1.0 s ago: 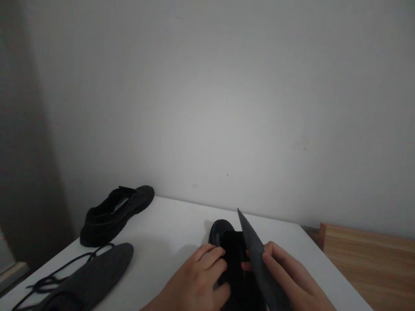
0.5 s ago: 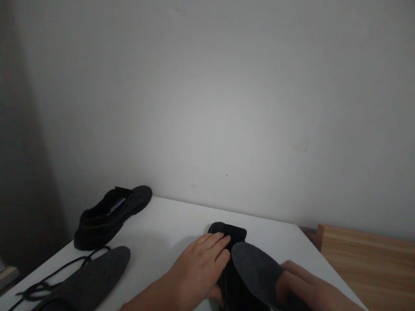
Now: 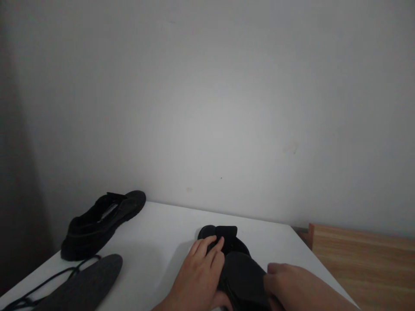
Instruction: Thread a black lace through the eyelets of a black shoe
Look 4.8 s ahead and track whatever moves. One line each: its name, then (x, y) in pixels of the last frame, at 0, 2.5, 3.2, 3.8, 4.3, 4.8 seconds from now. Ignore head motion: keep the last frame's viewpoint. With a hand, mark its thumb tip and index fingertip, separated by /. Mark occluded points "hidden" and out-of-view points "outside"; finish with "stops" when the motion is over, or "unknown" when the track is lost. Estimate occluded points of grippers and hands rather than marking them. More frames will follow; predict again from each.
black shoe: (228, 257) (229, 260) (225, 274) (224, 275) (219, 279) (221, 287)
gray insole: (79, 289) (79, 289) (79, 289) (79, 289) (79, 289) outside
left hand: outside/(227, 262) (226, 305)/(220, 279) (209, 271)/(223, 245) (212, 279)/(228, 272) outside outside
right hand: (275, 291)/(265, 307) (238, 292)/(233, 304) (241, 268)/(228, 253) (237, 269)/(227, 270) (236, 271)/(227, 267) (235, 272)/(227, 269)

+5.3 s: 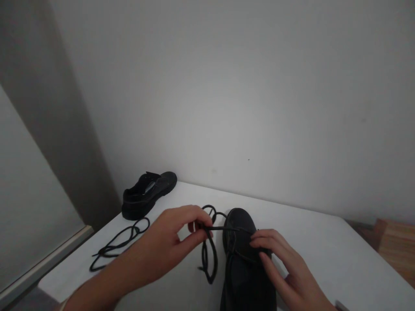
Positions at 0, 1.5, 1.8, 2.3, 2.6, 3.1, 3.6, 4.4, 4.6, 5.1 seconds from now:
black shoe: (246, 263) (245, 253) stops
black shoelace: (209, 238) (255, 207) (255, 208) (242, 214) (244, 215) (246, 213) (243, 214) stops
left hand: (206, 231)/(209, 235) (204, 186)/(204, 185) (186, 177)/(185, 176) (162, 181)/(161, 174) (178, 176)/(175, 170) (224, 214)/(230, 217) (219, 226)/(223, 230) (221, 227)/(225, 231) (226, 226)/(230, 229) (228, 222)/(234, 220)
right hand: (262, 254)/(252, 249) (311, 211)/(308, 222) (327, 211)/(331, 220) (351, 214)/(353, 209) (333, 206)/(327, 220) (283, 224)/(282, 230) (271, 231)/(274, 236) (264, 238)/(265, 243) (263, 239)/(263, 241) (262, 234)/(258, 236)

